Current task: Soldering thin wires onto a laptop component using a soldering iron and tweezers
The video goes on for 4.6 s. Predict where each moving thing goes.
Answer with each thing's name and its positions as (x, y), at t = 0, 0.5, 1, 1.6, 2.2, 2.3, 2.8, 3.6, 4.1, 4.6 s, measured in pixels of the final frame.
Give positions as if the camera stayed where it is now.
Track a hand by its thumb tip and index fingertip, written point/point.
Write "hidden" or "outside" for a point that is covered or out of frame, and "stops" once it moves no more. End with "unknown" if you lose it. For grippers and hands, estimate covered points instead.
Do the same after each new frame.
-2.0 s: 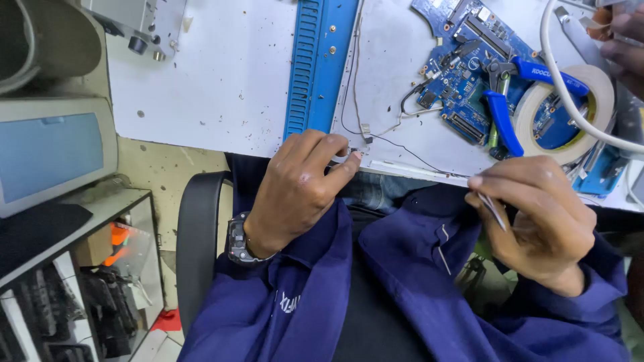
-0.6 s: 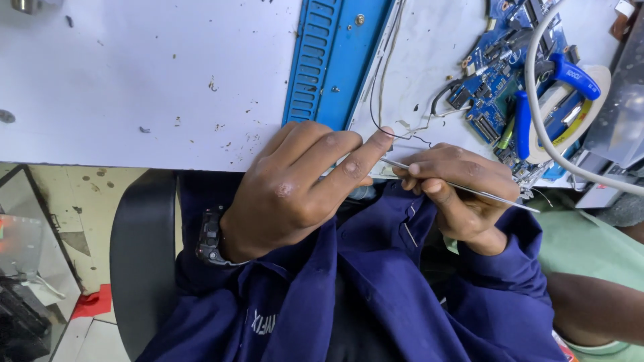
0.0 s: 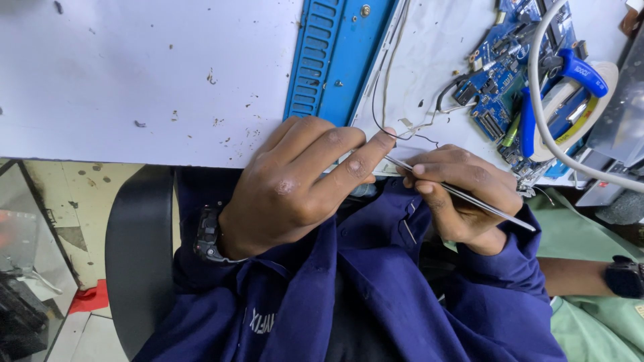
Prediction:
metal tweezers: (460, 194) (451, 203) (452, 204) (467, 183) (470, 178) (471, 179) (471, 183) (464, 181) (460, 183) (461, 186)
left hand: (389, 161)/(388, 139) (385, 155)/(388, 139) (388, 163)/(388, 140) (367, 156)/(386, 139) (363, 174)/(389, 156) (364, 173)/(389, 154) (358, 163)/(388, 157) (350, 157)/(391, 155) (353, 157)/(390, 153) (376, 171)/(388, 148)
right hand: (422, 180)/(418, 171) (417, 186)/(411, 178) (421, 191)/(414, 182) (433, 182)/(418, 168) (432, 173)/(420, 160) (431, 171)/(417, 159) (428, 178)/(413, 164) (422, 177)/(413, 154) (415, 177)/(407, 156) (421, 181)/(412, 164)

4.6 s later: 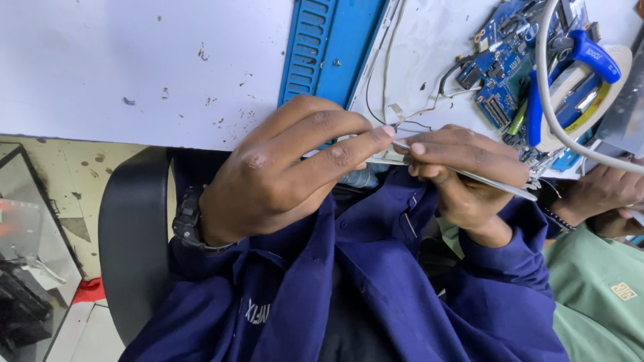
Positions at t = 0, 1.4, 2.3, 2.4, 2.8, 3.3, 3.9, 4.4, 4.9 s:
metal tweezers: (465, 172) (463, 173) (464, 167) (464, 168) (454, 172) (457, 160) stops
left hand: (377, 155)/(389, 130) (373, 151)/(386, 131) (373, 149)/(388, 124) (375, 146)/(388, 123) (371, 142)/(387, 119) (373, 148)/(386, 117) stops
right hand: (424, 167)/(415, 150) (423, 169)/(415, 148) (428, 161)/(418, 138) (427, 162)/(417, 138) (404, 168)/(400, 143) (408, 157)/(404, 138) stops

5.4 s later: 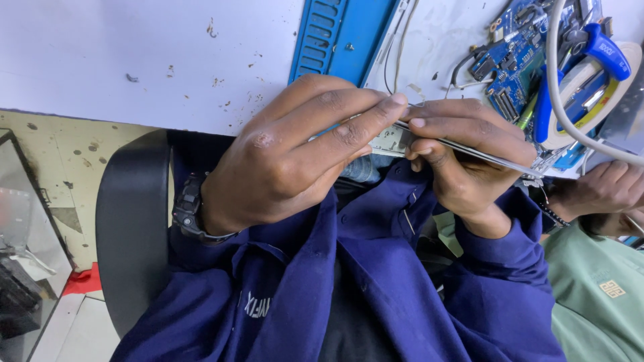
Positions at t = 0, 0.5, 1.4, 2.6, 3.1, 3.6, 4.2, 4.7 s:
metal tweezers: (466, 150) (463, 151) (464, 153) (508, 273) (631, 330) (609, 235) (556, 235) (505, 238)
small metal laptop hinge: hidden hidden hidden hidden hidden hidden outside (588, 281)
left hand: (383, 132)/(401, 99) (384, 133)/(401, 99) (384, 133)/(401, 101) (391, 226)/(417, 228) (489, 267)/(473, 247) (389, 99)/(388, 80) outside (429, 192)/(443, 189)
right hand: (419, 143)/(416, 127) (416, 144)/(412, 130) (413, 145)/(411, 130) (469, 262)/(458, 249) (585, 319)/(578, 299) (586, 214)/(606, 194) (569, 223)/(557, 201) (532, 205)/(510, 198)

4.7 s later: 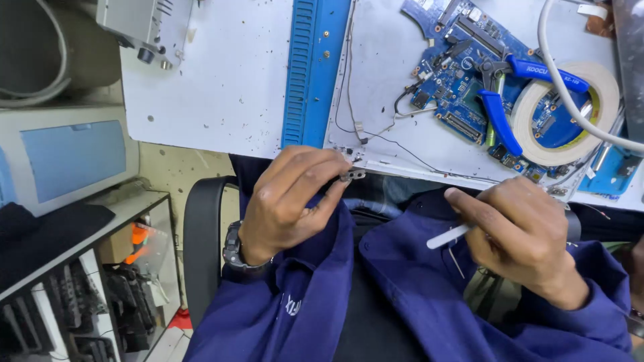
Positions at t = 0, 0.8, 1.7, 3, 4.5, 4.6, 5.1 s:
metal tweezers: (458, 232) (364, 223) (386, 215) (351, 194) (423, 165) (436, 131) (436, 135)
small metal laptop hinge: (351, 174) (315, 163) (328, 157) (326, 129) (333, 136) (339, 138) (339, 160)
left hand: (344, 172)/(343, 165) (341, 183)/(337, 151) (341, 161)/(340, 157) (329, 134)/(328, 137) (331, 140)/(334, 138) (331, 139)/(335, 140) (334, 155)/(335, 148)
right hand: (478, 201)/(453, 194) (340, 205)/(344, 168) (361, 185)/(357, 176) (360, 163)/(352, 151) (429, 145)/(423, 138) (460, 140)/(449, 121) (431, 215)/(436, 169)

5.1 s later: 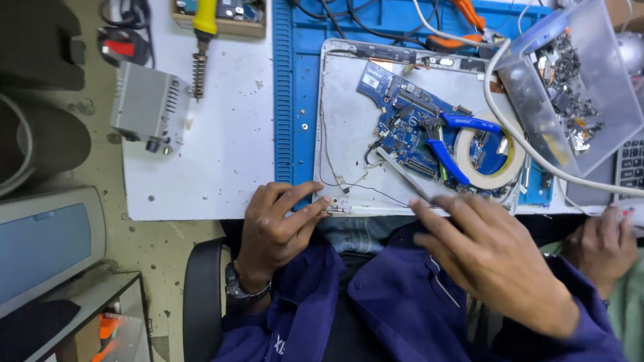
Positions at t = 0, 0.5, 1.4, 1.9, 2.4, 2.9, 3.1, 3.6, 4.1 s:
blue and yellow soldering iron: (205, 20) (205, 20) outside (331, 122) (487, 213) (503, 214) (508, 209) (517, 214) (501, 197)
left hand: (326, 205)/(327, 199) (329, 216)/(327, 208) (327, 218)/(321, 212) (334, 217)/(334, 212) (337, 215)/(332, 209) (336, 214)/(328, 205) (337, 217)/(328, 208) (350, 228)/(337, 210) (360, 249)/(344, 214)
right hand: (417, 242)/(413, 203) (314, 203)/(286, 163) outside (340, 146)/(316, 109) (477, 227)/(481, 215) (498, 229)/(502, 214) (511, 219)/(512, 205) (519, 220)/(519, 207) (511, 200)/(498, 185)

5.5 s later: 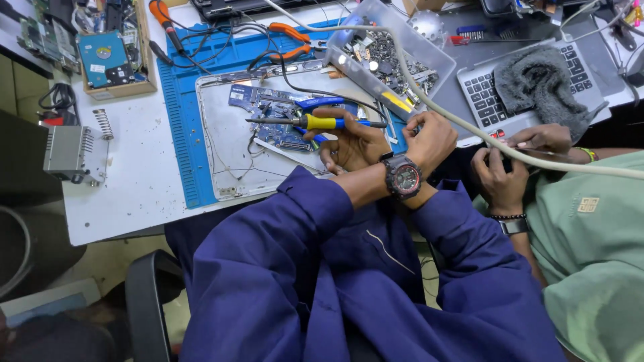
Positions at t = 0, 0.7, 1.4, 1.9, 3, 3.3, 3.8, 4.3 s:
blue and yellow soldering iron: (320, 123) (320, 122) (318, 131) (322, 127) (333, 130) (334, 131) (332, 140) (327, 151)
flat black strip: hidden hidden hidden (396, 266) (230, 250) (221, 251) (223, 261) (215, 259)
left hand: (403, 129)/(422, 131) (454, 130)/(447, 125) (496, 160)/(506, 144) (356, 287)/(382, 277) (251, 234)/(256, 234) (246, 231)/(254, 236) (246, 242)/(253, 243) (236, 243)/(247, 225)
right hand: (486, 153)/(484, 149) (347, 116)/(316, 112) (350, 122)/(315, 119) (346, 120)/(318, 118) (354, 130)/(332, 123) (355, 128)/(332, 124) (356, 133)/(331, 131) (350, 149)/(327, 144)

